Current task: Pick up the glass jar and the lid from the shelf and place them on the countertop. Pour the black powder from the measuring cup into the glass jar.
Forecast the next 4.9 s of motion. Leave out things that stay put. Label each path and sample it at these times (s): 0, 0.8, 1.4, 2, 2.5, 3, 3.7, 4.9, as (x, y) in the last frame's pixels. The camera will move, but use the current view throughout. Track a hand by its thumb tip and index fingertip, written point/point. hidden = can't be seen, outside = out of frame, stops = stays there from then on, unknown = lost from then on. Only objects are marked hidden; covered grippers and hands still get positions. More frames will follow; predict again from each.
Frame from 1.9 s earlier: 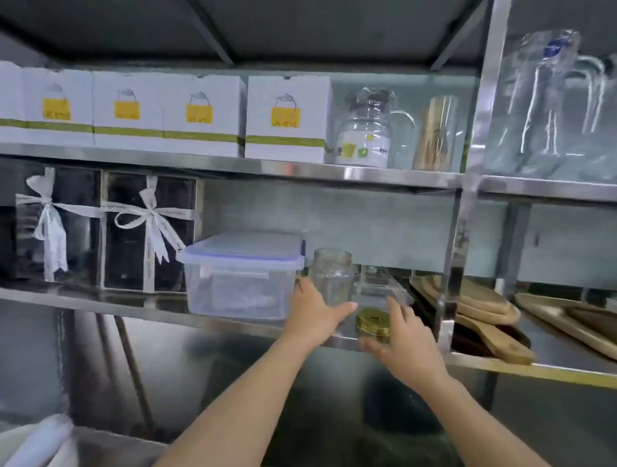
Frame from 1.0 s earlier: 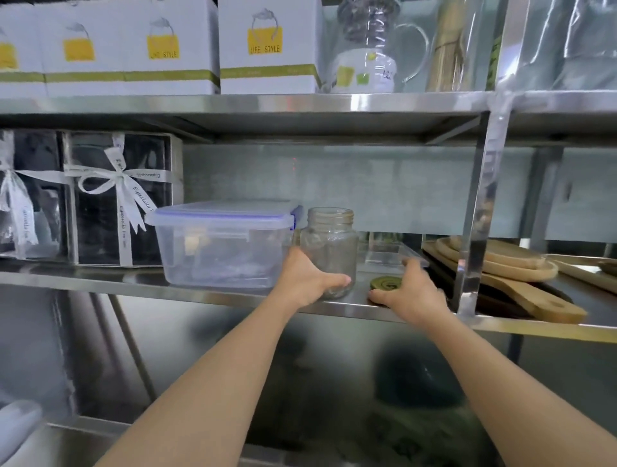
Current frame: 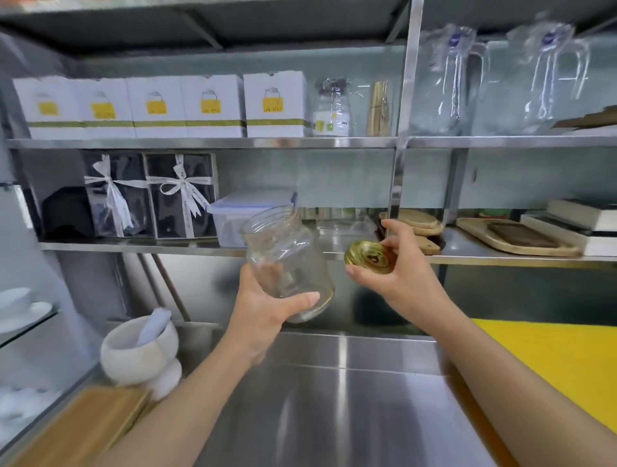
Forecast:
clear glass jar: (288, 263) outside outside outside outside outside stops
gold metal lid: (370, 257) outside outside outside outside stops
left hand: (316, 304)/(285, 265) outside outside outside outside outside outside outside
right hand: (345, 266)/(378, 214) outside/(525, 421) outside outside outside outside outside outside

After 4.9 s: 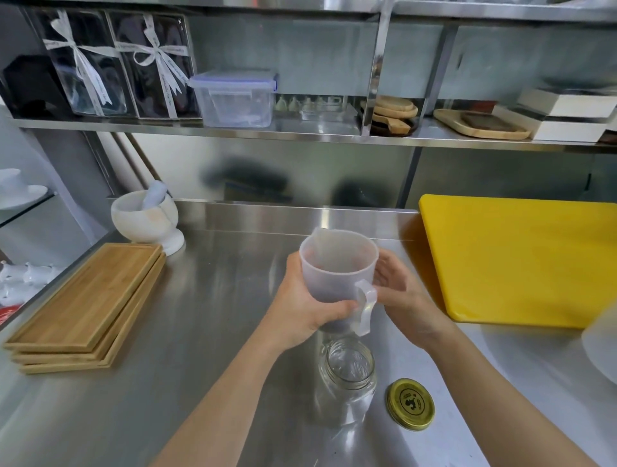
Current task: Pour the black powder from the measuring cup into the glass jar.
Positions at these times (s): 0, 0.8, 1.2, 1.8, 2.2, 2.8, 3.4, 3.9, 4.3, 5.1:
clear glass jar: (345, 379) (345, 379) (348, 380) (301, 370) (291, 371) (287, 373) (285, 375) stops
translucent plastic measuring cup: (338, 276) (373, 290) (387, 301) (378, 308) (357, 305) (347, 309) (326, 311) (315, 311) (314, 312) (310, 305)
left hand: (363, 308)/(325, 245) (323, 300)/(313, 293) (337, 333)/(340, 342) (276, 338)/(272, 359) (261, 344)/(254, 365) (260, 345)/(252, 369) (260, 346)/(252, 371) stops
right hand: (356, 290)/(355, 250) (414, 282)/(410, 282) (430, 290)/(426, 292) (409, 293)/(406, 290) (377, 286)/(374, 283) (351, 282)/(352, 283) (314, 289)/(322, 284) (301, 292)/(308, 285) (299, 300)/(304, 289) (296, 314)/(300, 298)

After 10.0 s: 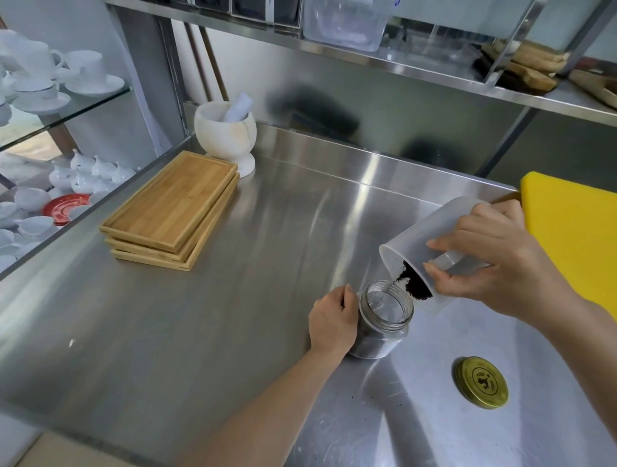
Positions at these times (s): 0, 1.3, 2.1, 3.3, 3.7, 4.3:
translucent plastic measuring cup: (431, 251) (422, 257) (419, 256) (426, 250) (425, 251) (420, 259)
right hand: (421, 259)/(435, 245) (410, 265)/(424, 253) (408, 268)/(418, 259) (407, 271)/(420, 256) (410, 279)/(420, 265) (403, 277)/(414, 268)

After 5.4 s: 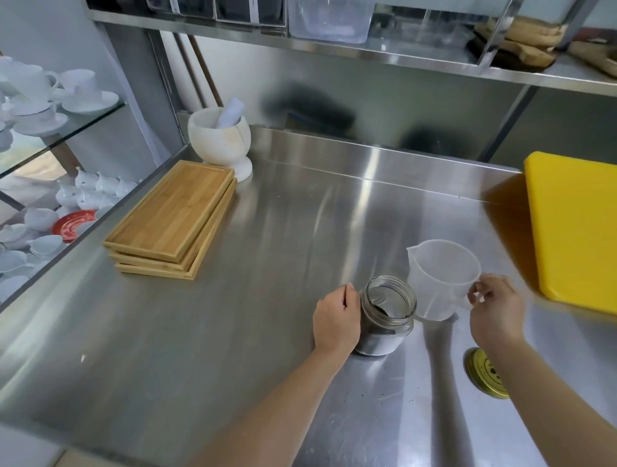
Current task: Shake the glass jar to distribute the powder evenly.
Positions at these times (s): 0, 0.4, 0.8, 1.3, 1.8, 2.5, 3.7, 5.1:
clear glass jar: (385, 316) (383, 316) (384, 317) (382, 317) (380, 318) (385, 307) (377, 300) (376, 304)
left hand: (346, 286)/(342, 310) (346, 287)/(342, 311) (345, 285)/(344, 311) (345, 285)/(341, 308) (346, 283)/(343, 307) (278, 237)/(265, 226) (360, 261)/(351, 281) (279, 260)/(271, 246)
right hand: (481, 297)/(469, 281) (481, 285)/(474, 281) (487, 271)/(489, 268) (390, 342)/(400, 289) (372, 356)/(379, 289) (367, 339)/(390, 285) (353, 340)/(383, 276) (352, 337)/(381, 280)

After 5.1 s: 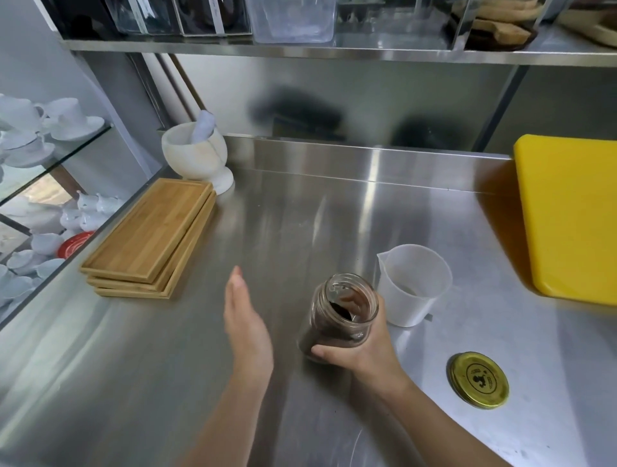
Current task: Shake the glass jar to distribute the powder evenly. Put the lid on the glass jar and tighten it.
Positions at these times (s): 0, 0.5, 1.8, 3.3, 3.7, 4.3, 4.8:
clear glass jar: (340, 317) (348, 320) (340, 329) (340, 337) stops
gold metal lid: (479, 379) (479, 379) (469, 374) (341, 314) stops
left hand: (238, 278)/(233, 262) (321, 296)/(338, 292) (317, 311)/(333, 304) (356, 366)/(336, 309) (358, 364)/(334, 308) (359, 369)/(334, 310) (357, 369)/(333, 312)
right hand: (314, 354)/(346, 290) (320, 358)/(352, 295) (443, 377)/(467, 343) (332, 342)/(321, 294) (327, 338)/(326, 287) (344, 341)/(318, 293) (331, 340)/(335, 290)

